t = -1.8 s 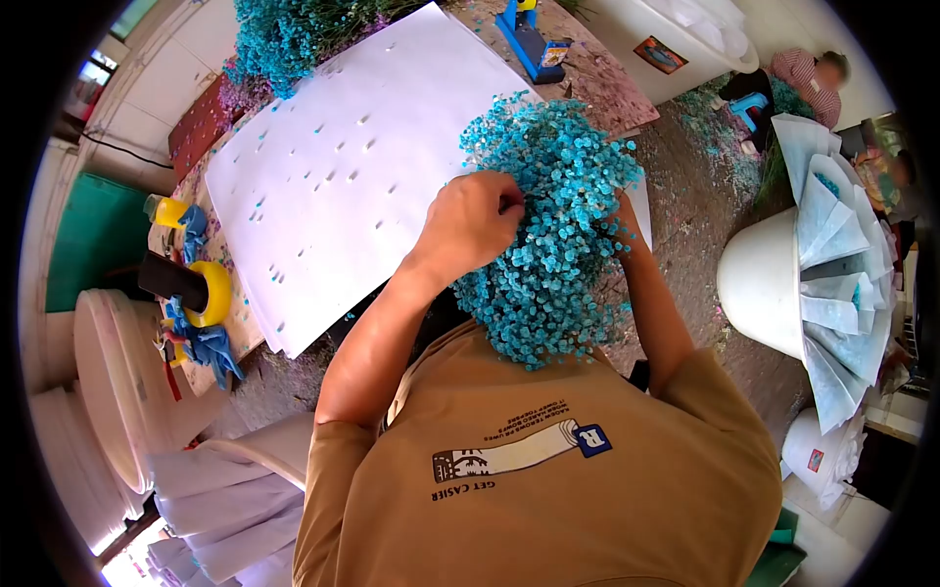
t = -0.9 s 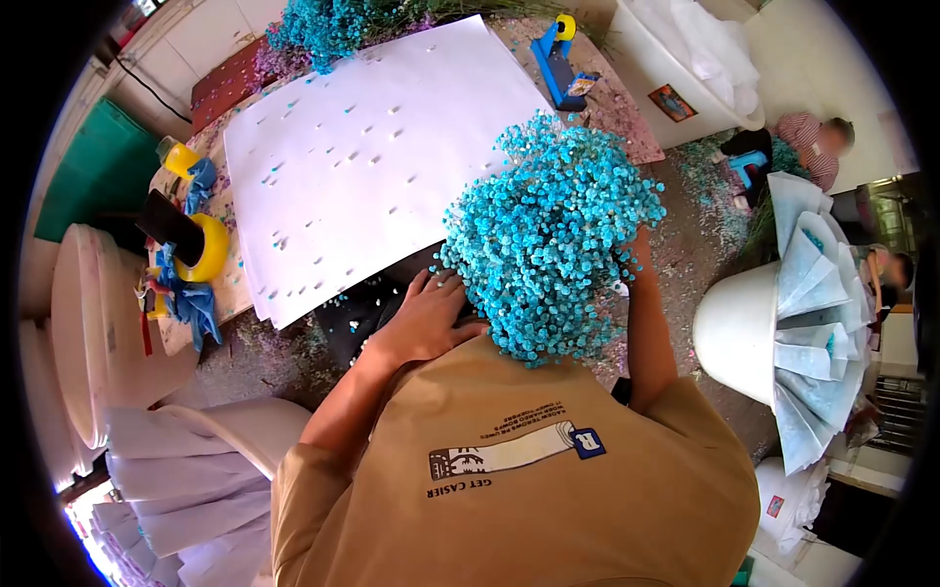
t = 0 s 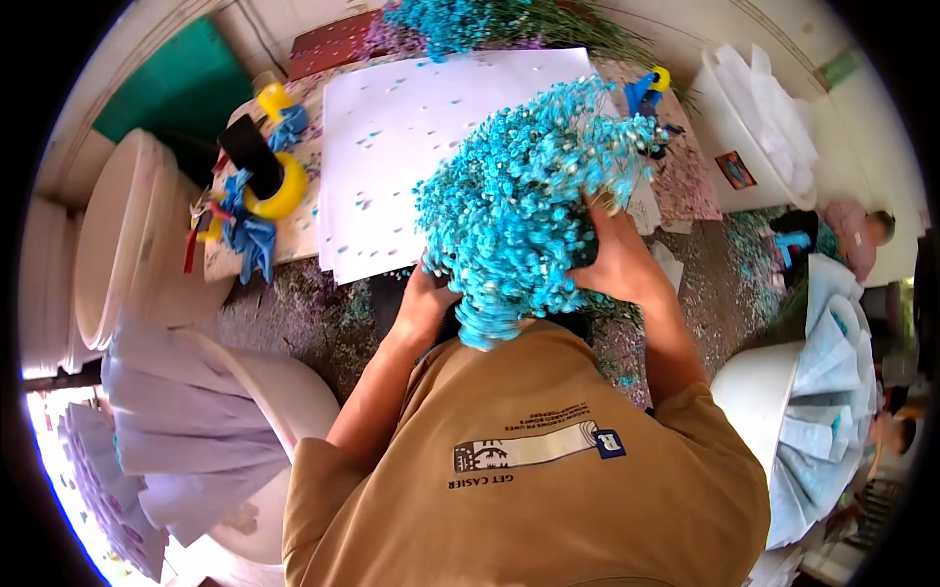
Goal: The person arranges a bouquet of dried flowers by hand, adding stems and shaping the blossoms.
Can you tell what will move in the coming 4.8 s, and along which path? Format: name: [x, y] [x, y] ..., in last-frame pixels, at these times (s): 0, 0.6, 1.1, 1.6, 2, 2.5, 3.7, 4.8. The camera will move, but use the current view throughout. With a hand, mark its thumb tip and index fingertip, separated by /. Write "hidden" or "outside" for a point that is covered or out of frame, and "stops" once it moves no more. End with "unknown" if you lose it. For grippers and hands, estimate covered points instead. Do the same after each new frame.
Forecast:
bouquet of blue baby's breath: [521, 205] [548, 212] [568, 197] [598, 213] [594, 220] [583, 215] [612, 220] [580, 198]
sprig of white baby's breath: hidden hidden [603, 171] [676, 237] [671, 224] [638, 217] [633, 261] [535, 227]
left hand: [469, 282]/[459, 243] [582, 372]/[637, 358] [610, 221]/[621, 201] [659, 216]/[670, 216] [653, 205]/[661, 200] [643, 216]/[650, 209] [681, 358]/[693, 321] [621, 238]/[623, 239]
right hand: [560, 271]/[586, 176] [627, 234]/[627, 190] [657, 179]/[656, 156] [675, 194]/[677, 167] [691, 304]/[688, 295] [682, 292]/[674, 292] [763, 317]/[749, 318] [678, 185]/[664, 178]

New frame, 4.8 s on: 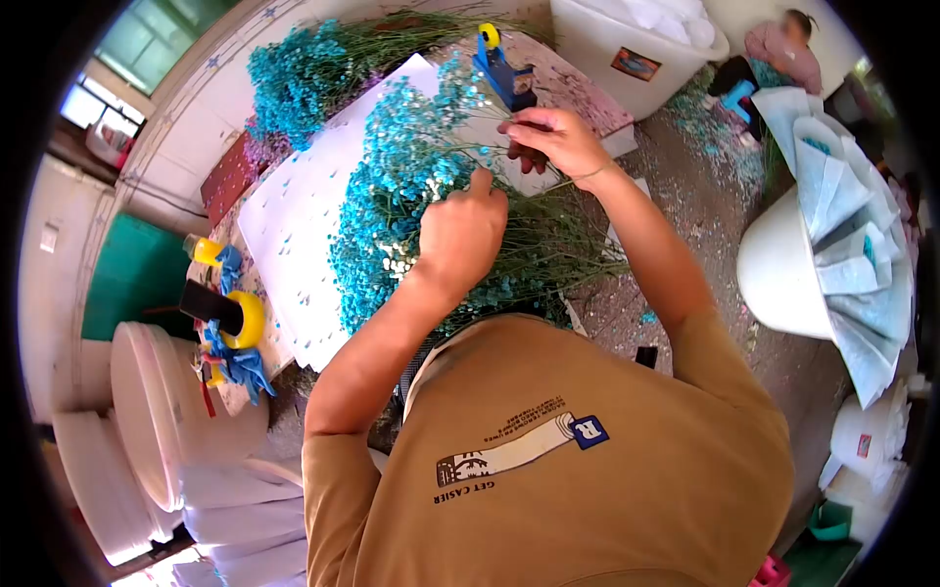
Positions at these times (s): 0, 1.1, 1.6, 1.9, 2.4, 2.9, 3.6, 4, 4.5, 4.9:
bouquet of blue baby's breath: [433, 205] [428, 220] [427, 225] [416, 228] [428, 242] [377, 273] [381, 253] [381, 260] [378, 253] [378, 251]
sprig of white baby's breath: [398, 258] [406, 278] [406, 309] [404, 313] [233, 370] hidden hidden hidden hidden hidden
left hand: [485, 216]/[486, 216] [496, 244]/[499, 244] [498, 291]/[498, 281] [488, 291]/[488, 283] [199, 354]/[195, 343] [324, 426]/[313, 412] [375, 357]/[366, 360] [327, 376]/[332, 363] [370, 337]/[362, 337] [374, 344]/[371, 339]
right hand: [511, 132]/[502, 133] [575, 238]/[580, 233] [580, 262]/[584, 258] [568, 236]/[571, 244] [528, 209]/[521, 184] [431, 386]/[413, 378] [415, 360]/[399, 358] [412, 348]/[393, 350] stops

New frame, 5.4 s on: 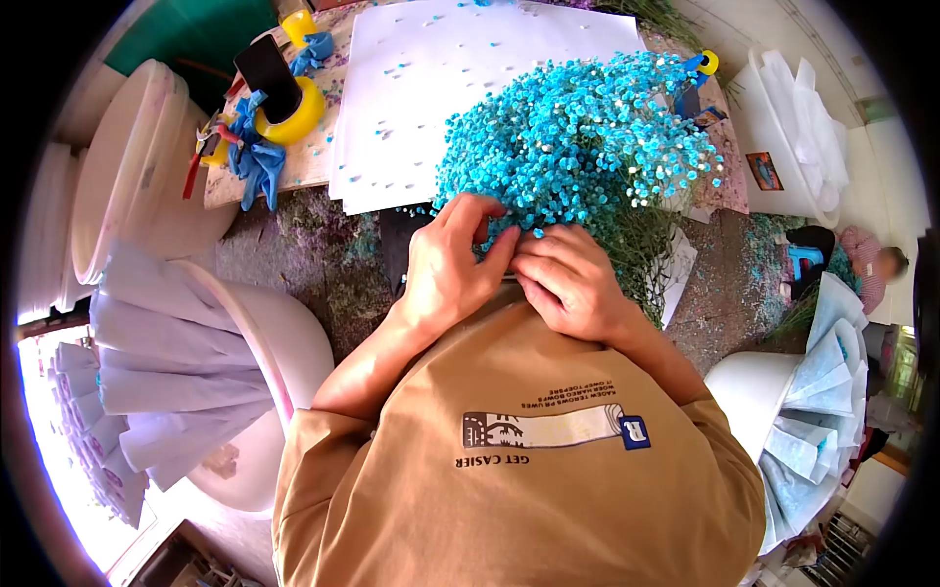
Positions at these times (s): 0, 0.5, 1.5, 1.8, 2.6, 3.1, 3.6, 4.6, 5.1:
bouquet of blue baby's breath: [573, 150] [579, 165] [602, 171] [612, 157] [625, 167] [623, 165] [624, 164] [626, 160] [610, 159]
left hand: [513, 231]/[504, 216] [444, 201]/[450, 208] [481, 101]/[492, 140] [642, 223]/[632, 205] [678, 264]/[659, 255] [653, 214]/[643, 205] [670, 223]/[670, 211] [665, 189]/[663, 181] [664, 203]/[661, 183]
right hand: [527, 277]/[525, 265] [602, 278]/[599, 273] [664, 201]/[713, 163] [666, 208]/[711, 170] [679, 217]/[694, 213] [677, 222]/[690, 219] [671, 224]/[681, 221] [686, 193]/[697, 186] [677, 203]/[690, 198]

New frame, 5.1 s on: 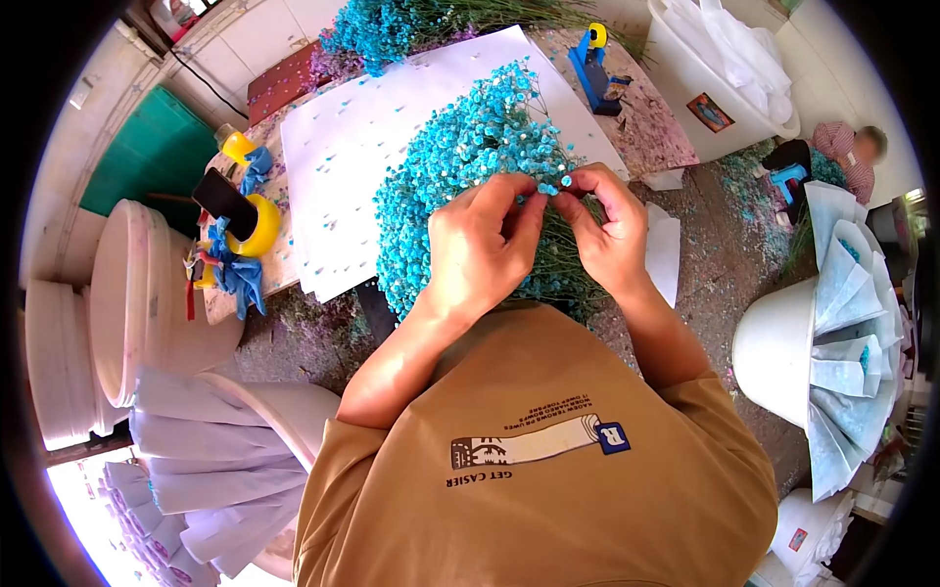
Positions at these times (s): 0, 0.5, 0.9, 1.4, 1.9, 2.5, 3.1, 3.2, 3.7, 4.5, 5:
bouquet of blue baby's breath: [474, 188] [480, 185] [480, 186] [478, 185] [483, 181] [491, 182] [494, 182] [495, 179] [488, 180] [487, 180] [497, 185]
left hand: [539, 203]/[528, 187] [544, 217]/[527, 200] [537, 211]/[536, 202] [534, 222]/[531, 220] [541, 232]/[539, 217] [534, 182]/[534, 177] [552, 209]/[548, 198] [552, 210]/[551, 201] [515, 219]/[508, 218] [520, 195]/[516, 187] [480, 267]/[479, 250]
right hand: [562, 195]/[569, 185] [572, 197]/[576, 188] [575, 201]/[578, 190] [571, 212]/[567, 201] [561, 222]/[562, 209] [577, 202]/[584, 196] [564, 204]/[572, 194] [568, 205]/[571, 193] [561, 219]/[567, 190] [556, 235]/[561, 212] [588, 217]/[587, 169]

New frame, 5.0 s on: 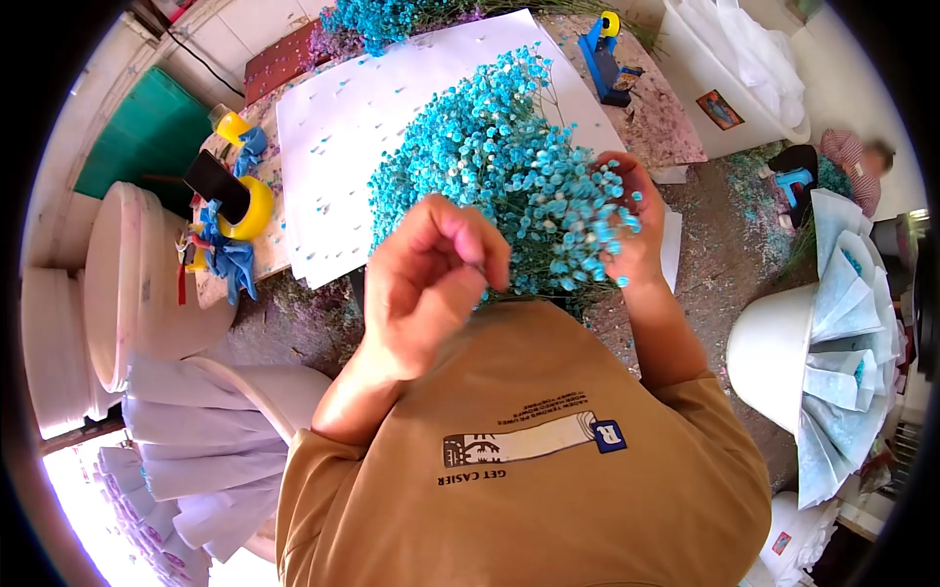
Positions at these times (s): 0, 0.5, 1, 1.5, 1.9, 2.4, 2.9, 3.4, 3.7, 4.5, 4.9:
bouquet of blue baby's breath: [496, 176] [485, 185] [485, 177] [486, 175] [487, 177] [486, 177] [490, 180] [489, 178] [482, 181] stops
left hand: [474, 272]/[473, 254] [546, 234]/[544, 229] [536, 221]/[544, 197] [551, 225]/[554, 210] [563, 260]/[571, 240] [548, 245]/[551, 238] [582, 296]/[588, 291] [540, 217]/[547, 207] [544, 233]/[545, 217] [560, 238]/[556, 211] [551, 237]/[549, 223]
right hand: [592, 215]/[594, 164] [604, 208]/[595, 157] [612, 208]/[594, 159] [591, 218]/[588, 162] [593, 215]/[587, 164] [585, 216]/[584, 165] [577, 224]/[582, 170] [592, 219]/[582, 171] [586, 222]/[575, 174] [585, 229]/[576, 176] [574, 226]/[571, 179]

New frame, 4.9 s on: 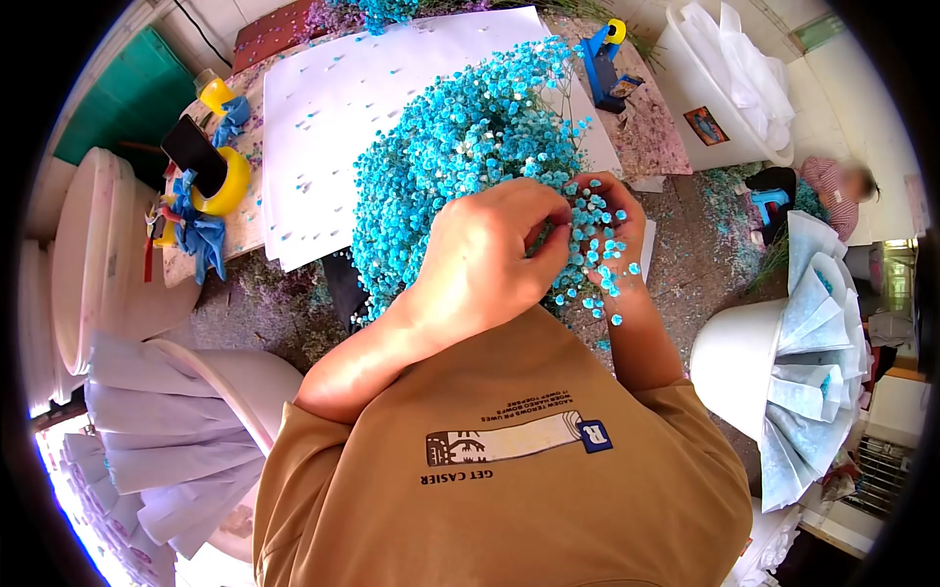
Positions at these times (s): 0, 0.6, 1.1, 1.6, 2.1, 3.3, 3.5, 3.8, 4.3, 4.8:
left hand: [561, 234]/[561, 220] [568, 269]/[584, 254] [576, 271]/[576, 266] [564, 221]/[567, 207] [488, 166]/[497, 184] [488, 205]/[491, 205] [498, 222]/[509, 216] [507, 237]/[516, 222] [543, 271]/[556, 252] [438, 274]/[433, 243]
right hand: [576, 225]/[573, 179] [572, 222]/[575, 175] [571, 221]/[574, 176] [563, 231]/[564, 183] [558, 230]/[561, 182] [567, 231]/[569, 181] [562, 233]/[563, 183] [566, 231]/[568, 180] [562, 228]/[568, 178] [545, 251]/[546, 167]

